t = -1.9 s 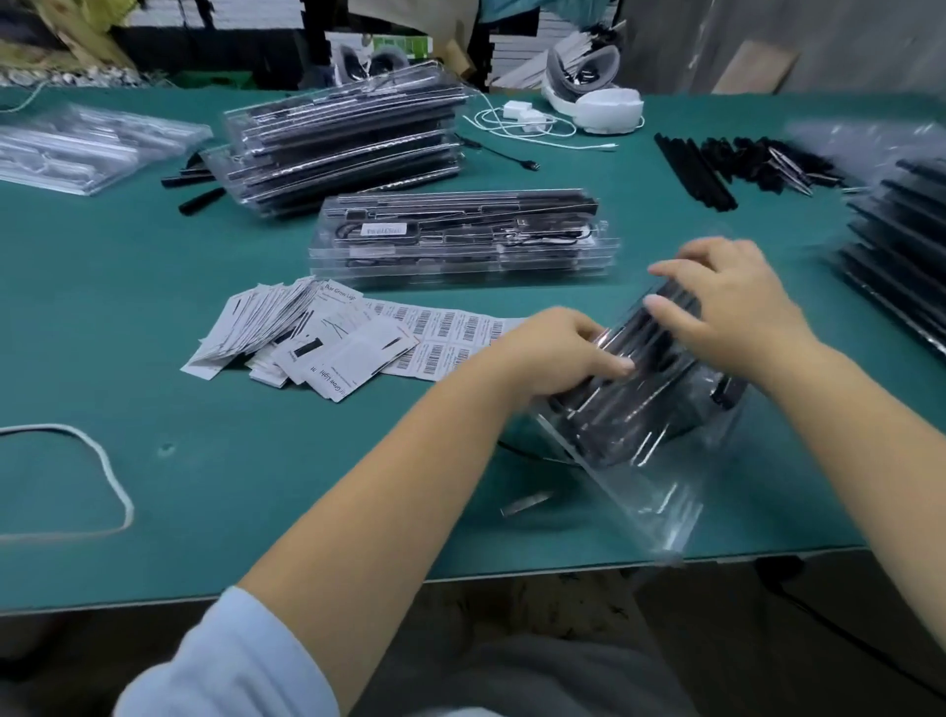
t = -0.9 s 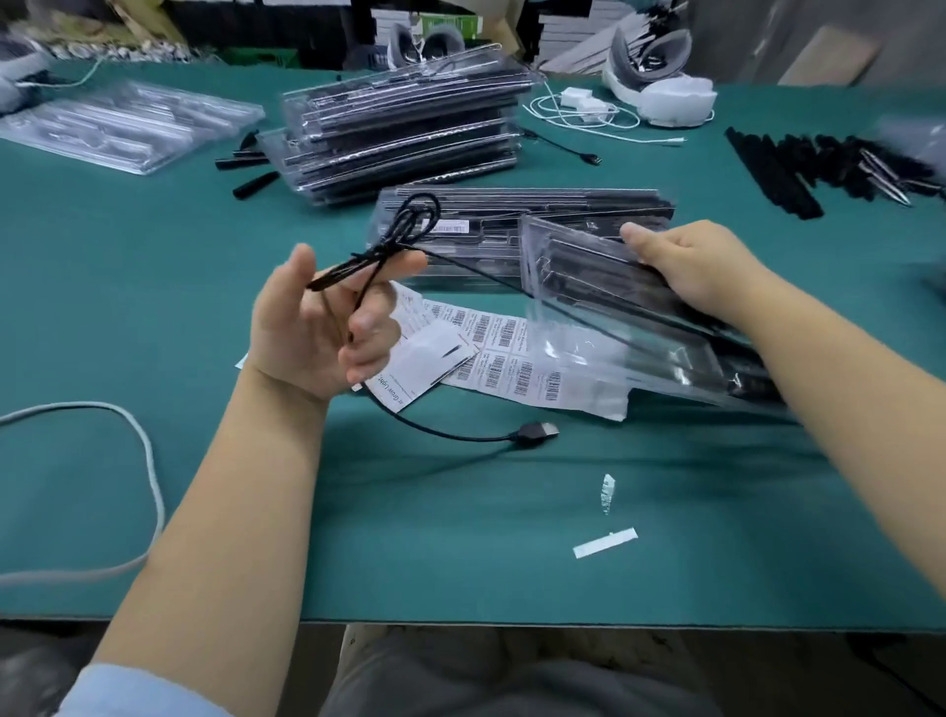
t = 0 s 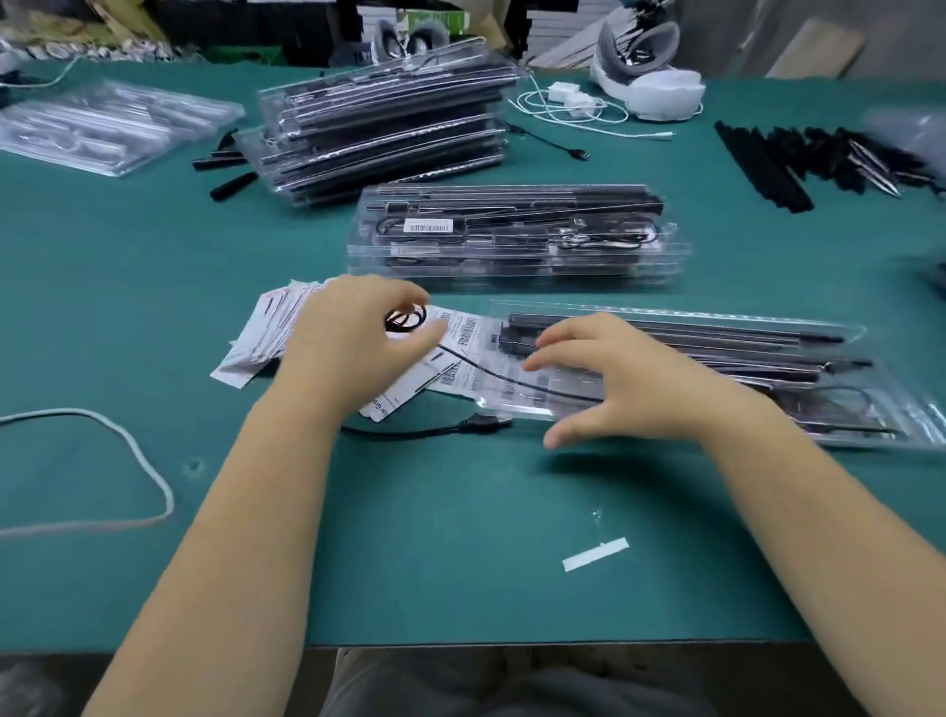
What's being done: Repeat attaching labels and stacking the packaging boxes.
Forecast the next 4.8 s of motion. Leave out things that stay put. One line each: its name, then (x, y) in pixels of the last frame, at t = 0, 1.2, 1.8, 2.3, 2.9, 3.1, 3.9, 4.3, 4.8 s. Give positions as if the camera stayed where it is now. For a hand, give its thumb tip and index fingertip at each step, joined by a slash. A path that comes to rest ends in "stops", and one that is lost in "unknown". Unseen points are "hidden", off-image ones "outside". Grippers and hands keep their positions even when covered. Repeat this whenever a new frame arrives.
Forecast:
clear blister pack with black grow light: (709, 373) (709, 373) (709, 373) (709, 373) (709, 373) (709, 373) (604, 380) (581, 377) (576, 369)
black USB cable: (402, 321) (342, 364) (352, 370) hidden hidden hidden (394, 487) (370, 493) (392, 501)
tall stack of clear blister packs: (937, 275) (937, 275) (937, 275) (937, 275) hidden hidden outside outside outside
left hand: (443, 316)/(437, 301) (499, 375)/(458, 369) (509, 376)/(469, 386) unknown
right hand: (539, 432)/(516, 365) (548, 365)/(542, 341) (669, 307)/(656, 330) unknown

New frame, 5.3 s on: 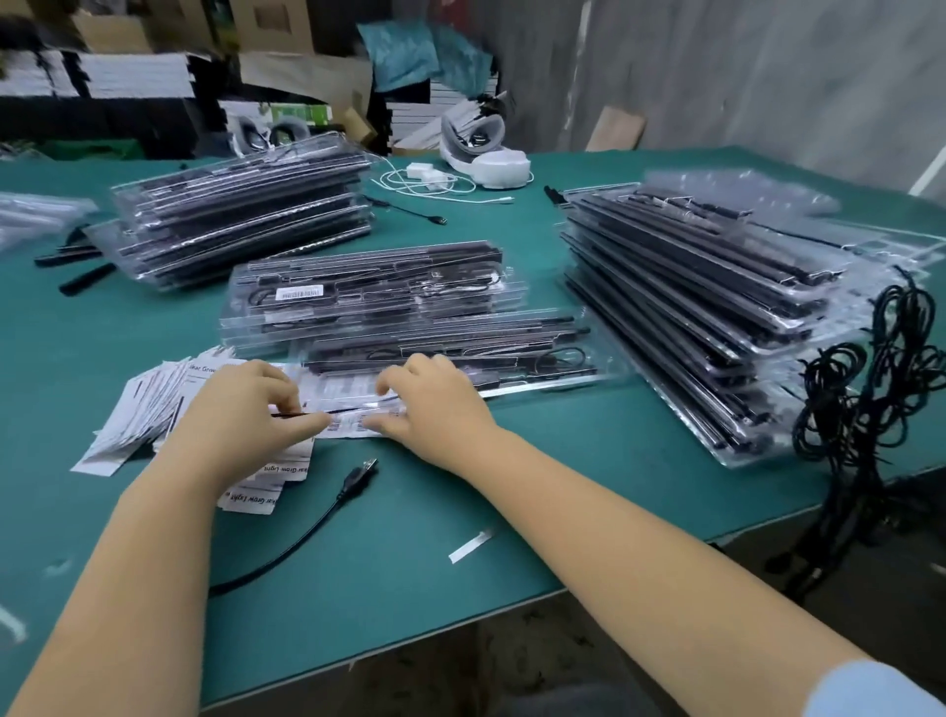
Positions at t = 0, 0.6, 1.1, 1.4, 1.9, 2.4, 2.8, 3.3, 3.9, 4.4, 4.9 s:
black USB cable: (303, 535) (319, 531) (340, 524) (413, 493) (402, 512) (412, 388) (403, 387) (336, 312) (397, 337) (463, 346) (508, 408)
left hand: (328, 418)/(293, 433) (340, 372)/(330, 398) (411, 414)/(396, 428) (477, 443)/(468, 445) (515, 458)/(491, 458) (420, 299)/(437, 322) (432, 416)/(422, 377) (364, 312)/(366, 299) (464, 358)/(455, 361) (442, 365)/(442, 341) (455, 422)/(462, 424)
right hand: (364, 409)/(379, 381) (365, 381)/(381, 374) (447, 382)/(414, 374) (469, 375)/(439, 352) (484, 350)/(468, 334) (454, 360)/(443, 349) (464, 347)/(453, 348) (459, 353)/(431, 338) (424, 391)/(437, 427) (428, 332)/(435, 308) (506, 322)/(503, 342)

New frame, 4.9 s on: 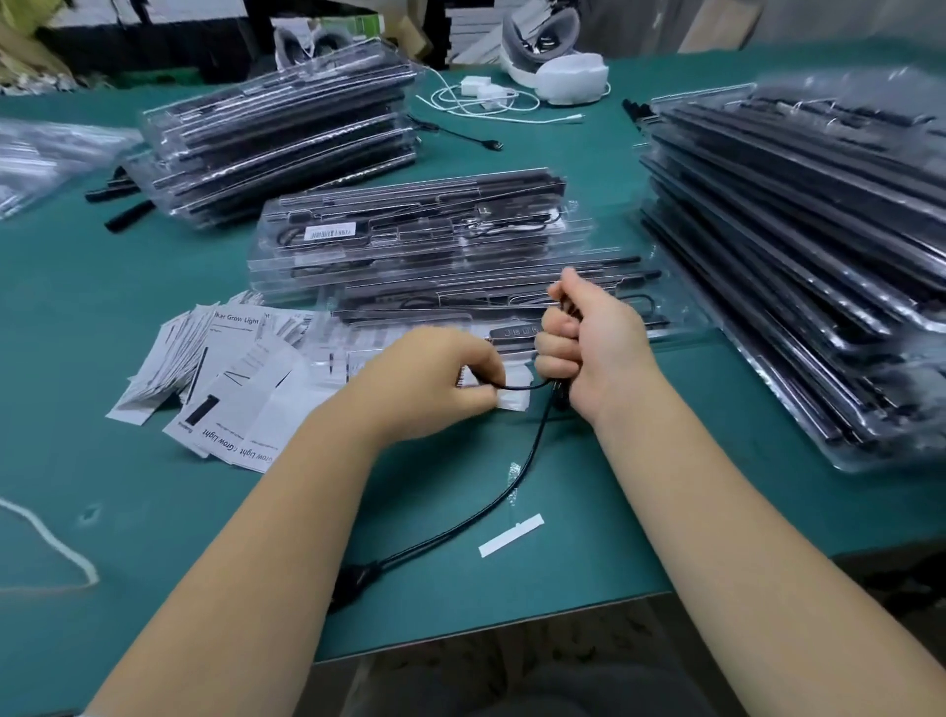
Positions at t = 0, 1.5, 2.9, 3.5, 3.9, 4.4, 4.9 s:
black USB cable: (559, 377) (505, 340) (467, 307) (473, 308) (421, 295) (420, 288) (438, 298)
left hand: (495, 389)/(503, 392) (497, 338)/(496, 343) (482, 317)/(462, 335) (454, 267)/(473, 330) (437, 259)/(456, 303) (438, 252)/(449, 298) (495, 291)/(450, 317)
right hand: (563, 272)/(558, 297) (499, 356)/(498, 327) (468, 330)/(470, 357) (476, 304)/(470, 284) (452, 329)/(481, 316) (412, 427)/(397, 414) (458, 324)/(457, 341)

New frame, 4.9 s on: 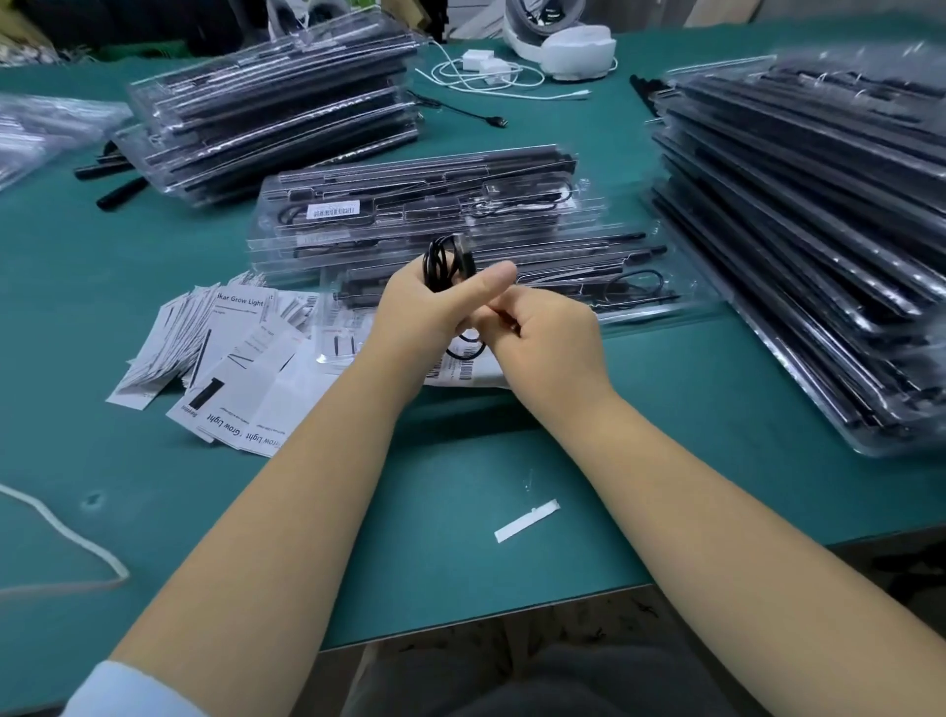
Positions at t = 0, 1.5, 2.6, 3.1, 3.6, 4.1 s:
black USB cable: (451, 278) (503, 285) (416, 357) (418, 348) (448, 355) (439, 334)
left hand: (511, 271)/(463, 298) (530, 303)/(508, 300) (430, 318)/(435, 313) (400, 382)/(420, 350) (386, 408)/(391, 399) (407, 366)/(395, 313)
right hand: (471, 305)/(469, 323) (486, 311)/(478, 326) (444, 349)/(446, 337) (445, 352)/(444, 343) (484, 366)/(484, 367) (433, 407)/(432, 327)

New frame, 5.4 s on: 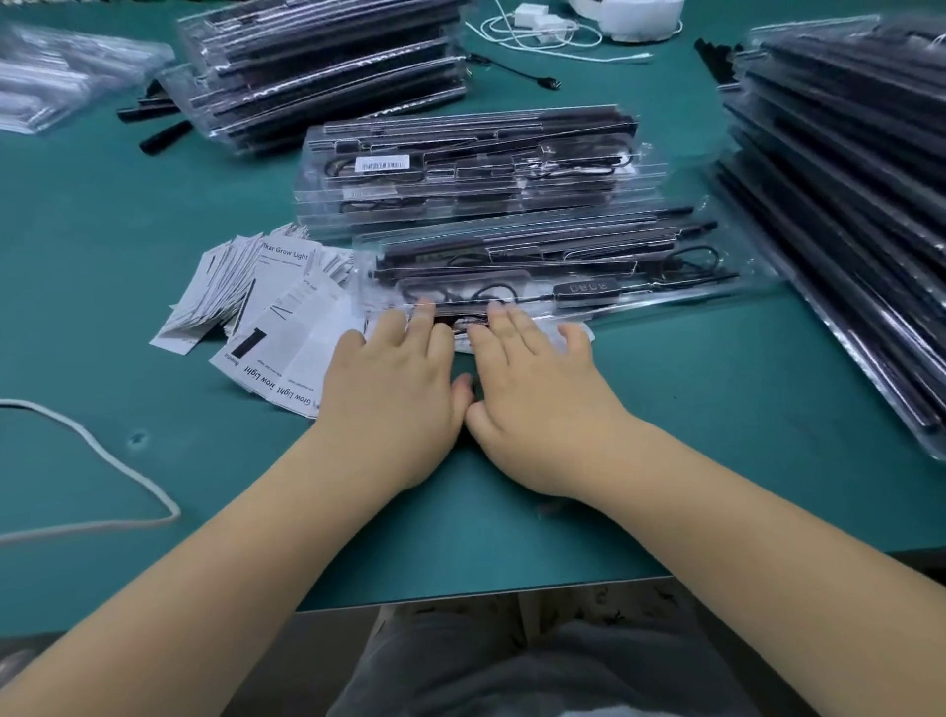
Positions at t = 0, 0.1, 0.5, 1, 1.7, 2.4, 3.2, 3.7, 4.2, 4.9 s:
clear blister pack with black grow light: (550, 269) (547, 269) (548, 267) (542, 268) (545, 267) (538, 269) (572, 285) stops
black USB cable: (470, 303) (470, 303) (469, 302) (459, 305) (487, 315) (499, 318) (461, 327) (447, 316) stops
white instruction card: hidden hidden hidden hidden hidden hidden hidden (310, 293) (282, 297) (294, 279)
left hand: (475, 365)/(446, 312) (475, 376)/(443, 303) (469, 379)/(446, 306) (458, 385)/(441, 315) (488, 314)/(487, 288) (497, 299)/(499, 272) (465, 350)/(475, 289) (320, 253)/(281, 228) (285, 255)/(296, 223) (304, 255)/(265, 227)
right hand: (469, 387)/(472, 310) (466, 393)/(471, 310) (467, 372)/(476, 302) (457, 370)/(463, 301) (530, 342)/(499, 325) (569, 294)/(560, 300) (541, 308)/(540, 291) (528, 297)/(513, 290) (539, 300)/(514, 290) (542, 302)/(517, 288)

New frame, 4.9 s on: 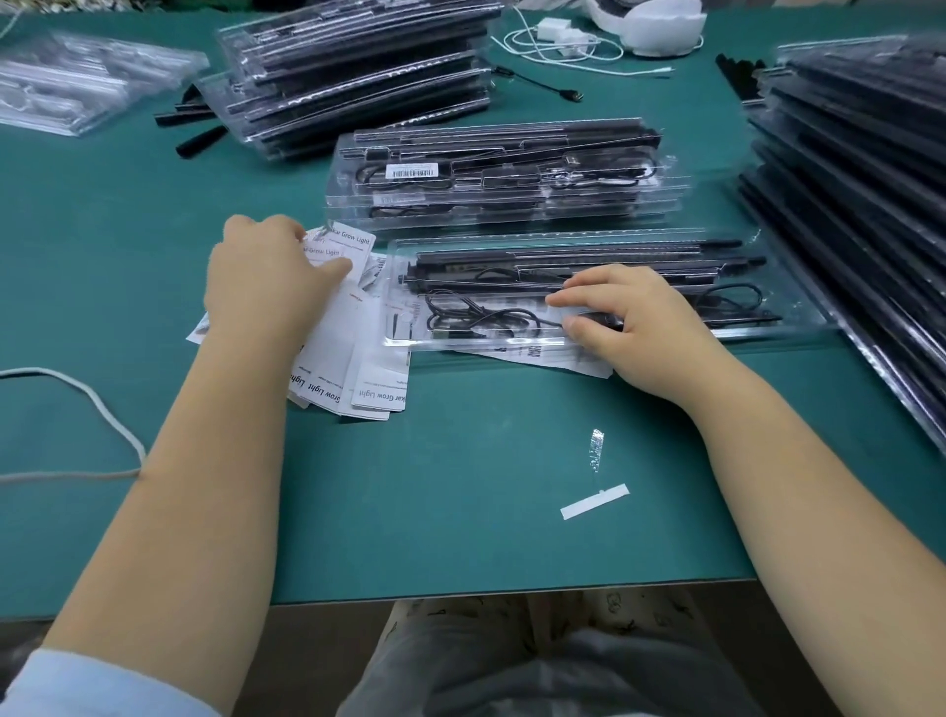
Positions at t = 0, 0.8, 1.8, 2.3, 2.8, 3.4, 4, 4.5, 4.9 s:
clear blister pack with black grow light: (591, 290) (594, 290) (587, 289) (581, 290) (580, 290) (582, 290) (583, 287) (570, 279) (579, 283)
white instruction card: (325, 281) (429, 222) (471, 391) (458, 358) (472, 348) (490, 333) (497, 320) stops
left hand: (336, 258)/(299, 230) (385, 184)/(382, 186) (484, 326)/(479, 306) (480, 316)/(459, 318) (478, 312)/(459, 311) (481, 363)/(470, 321) (477, 315)/(494, 300) (469, 320)/(481, 295) (461, 328)/(475, 305)
right hand: (567, 309)/(542, 295) (564, 288)/(556, 273) (512, 372)/(493, 375) (510, 340)/(494, 347) (526, 376)/(512, 373) (525, 361)/(526, 373) (505, 404)/(515, 365) (548, 322)/(545, 282) (544, 329)/(545, 305)

